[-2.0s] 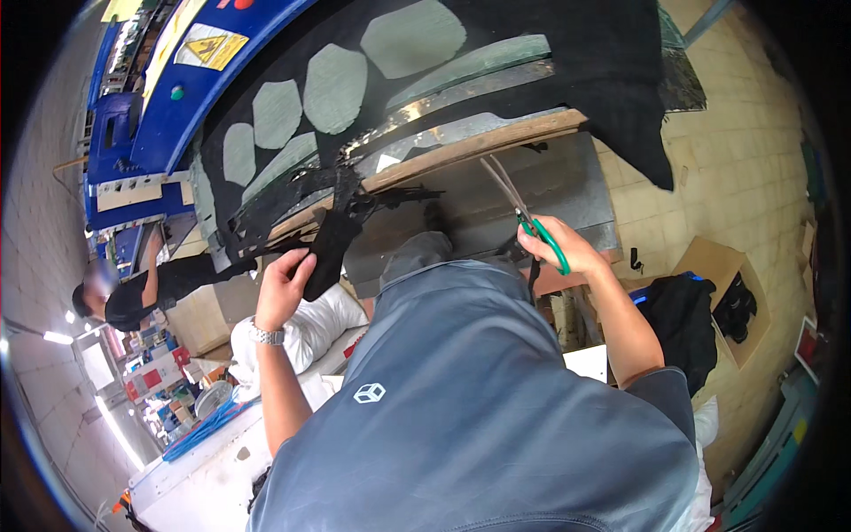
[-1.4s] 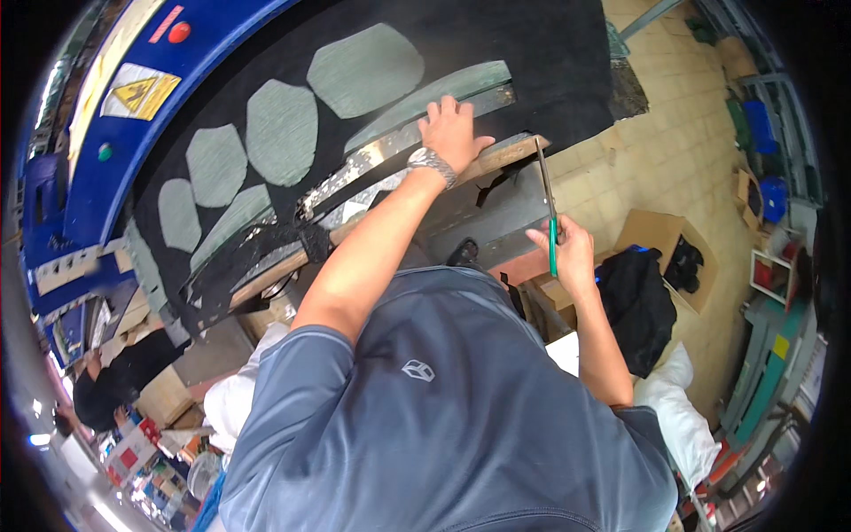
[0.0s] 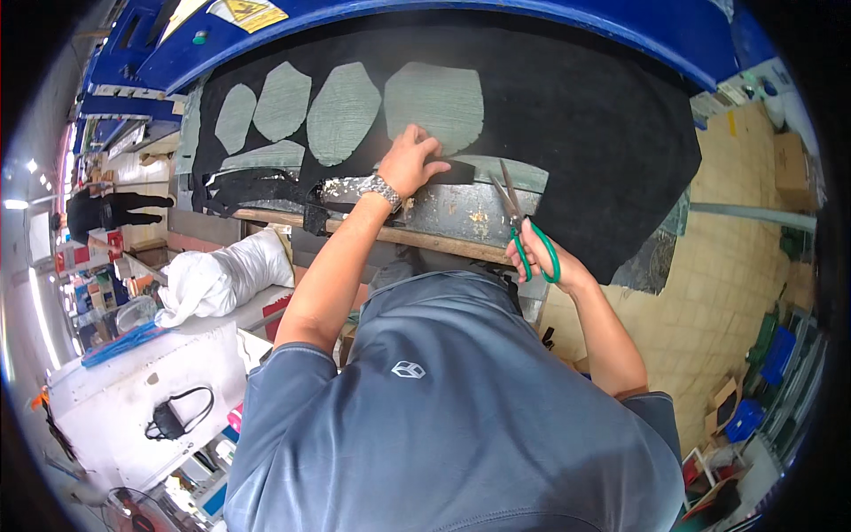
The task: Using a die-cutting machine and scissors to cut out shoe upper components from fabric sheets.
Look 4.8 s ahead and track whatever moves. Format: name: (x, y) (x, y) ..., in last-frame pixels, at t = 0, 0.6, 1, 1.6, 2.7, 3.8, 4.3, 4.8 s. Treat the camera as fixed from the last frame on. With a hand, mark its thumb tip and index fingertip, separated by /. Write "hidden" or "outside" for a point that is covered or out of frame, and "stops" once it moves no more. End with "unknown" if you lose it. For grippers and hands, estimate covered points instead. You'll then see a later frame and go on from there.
green-handled scissors: (517, 223) (486, 158) (436, 100) (344, 96) (247, 118) (240, 156) (222, 171) (213, 186)
black fabric scrap strips: (303, 199) (296, 190) (278, 187) (272, 185) (251, 222) (236, 199) (238, 204) (224, 206)
left hand: (443, 165)/(434, 149) (371, 159)/(353, 148) (361, 168)/(352, 161) (295, 194)/(285, 191) (192, 239)/(199, 246) (208, 193)/(203, 191) (207, 202)/(201, 206) (203, 202)/(208, 204)
right hand: (526, 217)/(511, 256) (477, 155)/(496, 192) (419, 102)/(466, 128) (331, 81)/(367, 116) (233, 116)/(266, 126) (225, 160)/(256, 166) (213, 180)/(233, 179) (202, 189)/(227, 197)

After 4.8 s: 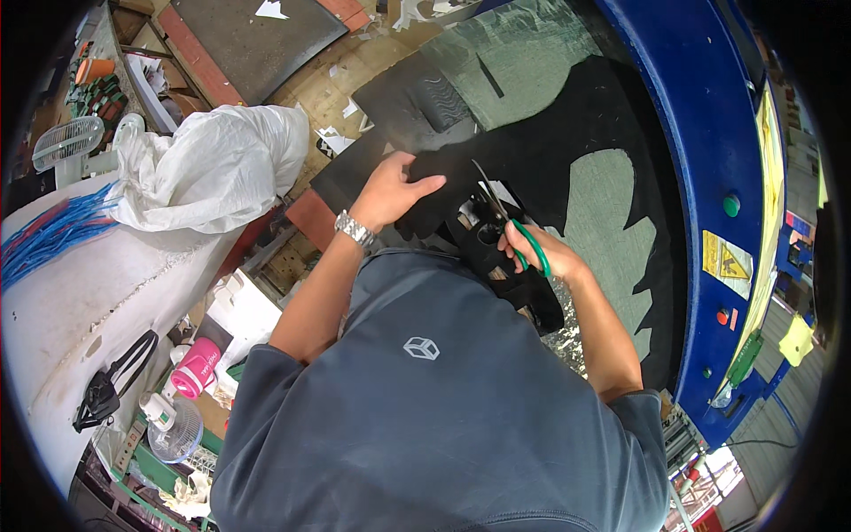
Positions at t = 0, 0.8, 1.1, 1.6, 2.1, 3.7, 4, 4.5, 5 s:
green-handled scissors: (508, 222) (482, 180) (565, 155) (760, 296) hidden hidden hidden hidden hidden
black fabric scrap strips: (465, 226) (469, 239) (502, 255) (507, 257) (468, 296) (313, 308) (233, 286) (253, 192) (262, 122)
left hand: (440, 181)/(410, 154) (445, 221)/(431, 209) (450, 231)/(441, 188) (472, 248)/(474, 222) (460, 288)/(459, 271) (277, 350)/(277, 322) (222, 301)/(217, 282) (232, 216)/(222, 191) (179, 155)/(173, 136)
right hand: (508, 222)/(505, 253) (468, 184)/(480, 222) (552, 185)/(565, 191) (758, 303)/(759, 309) (477, 325)/(487, 279) (369, 212)/(377, 205) (338, 292)/(340, 280) (280, 218)/(262, 197) (255, 133)/(239, 121)

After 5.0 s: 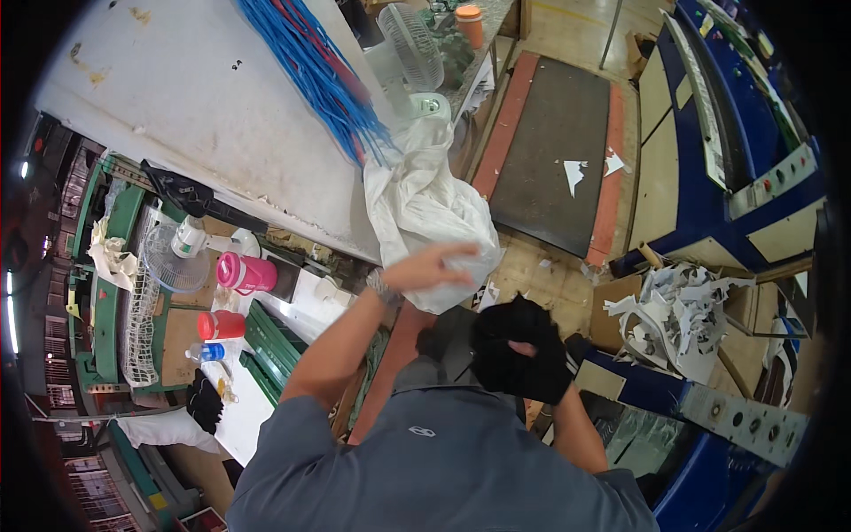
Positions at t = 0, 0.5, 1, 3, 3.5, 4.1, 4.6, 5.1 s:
black fabric scrap strips: (519, 348) (540, 363) (510, 208) hidden hidden hidden hidden hidden
white woven sack: (428, 219) (435, 231) (433, 229) hidden hidden (397, 214) (456, 178) (439, 178)
left hand: (467, 278)/(476, 248) (428, 177)/(429, 156) (477, 293)/(483, 286) unknown
right hand: (510, 351)/(511, 319) (540, 356)/(549, 324) (497, 214)/(495, 186) unknown

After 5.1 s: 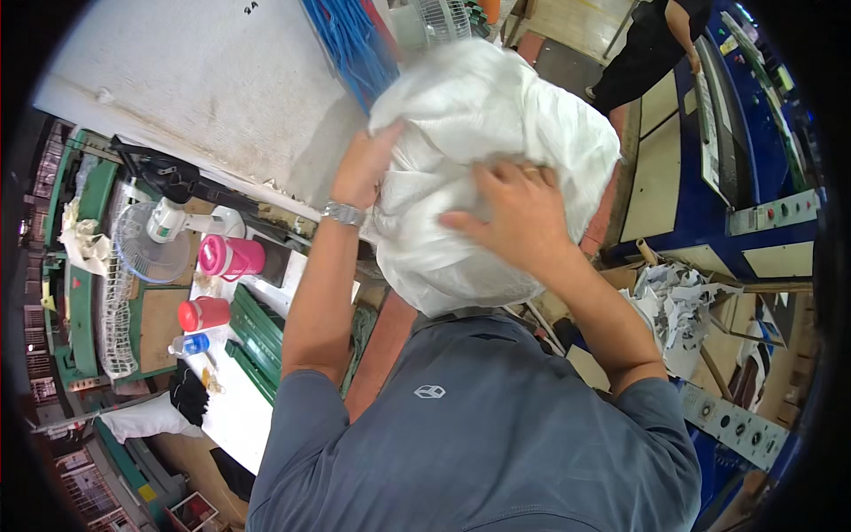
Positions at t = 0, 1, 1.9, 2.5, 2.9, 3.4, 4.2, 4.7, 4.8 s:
white woven sack: (485, 166) (445, 175) (376, 186) (440, 224) (431, 239) (405, 248) (443, 217) (405, 243) (404, 233)
left hand: (402, 122)/(405, 129) (376, 64)/(375, 75) (344, 225)/(362, 236) (327, 247)/(342, 230) (371, 235)/(389, 217) (360, 225)/(336, 200) (332, 198)/(350, 182) (309, 250)/(298, 241) (339, 230)/(311, 201)
right hand: (464, 216)/(486, 171) (511, 299)/(504, 283) (424, 113)/(385, 119) (580, 149)/(562, 148) (429, 227)/(407, 181) (357, 190)/(352, 183) (494, 227)/(494, 182) (429, 187)/(414, 170) (399, 179)/(383, 163)

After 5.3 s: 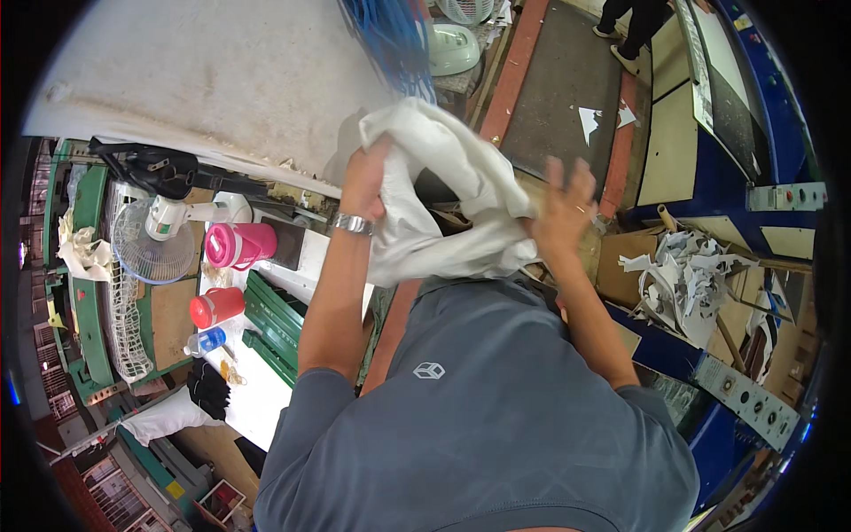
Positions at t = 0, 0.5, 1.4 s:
white woven sack: (445, 199) (466, 232) (491, 192)
left hand: (393, 135)/(403, 135) (376, 226)/(366, 213) (460, 107)/(475, 118)
right hand: (524, 212)/(558, 166) (565, 241)/(543, 228) (503, 196)/(535, 150)

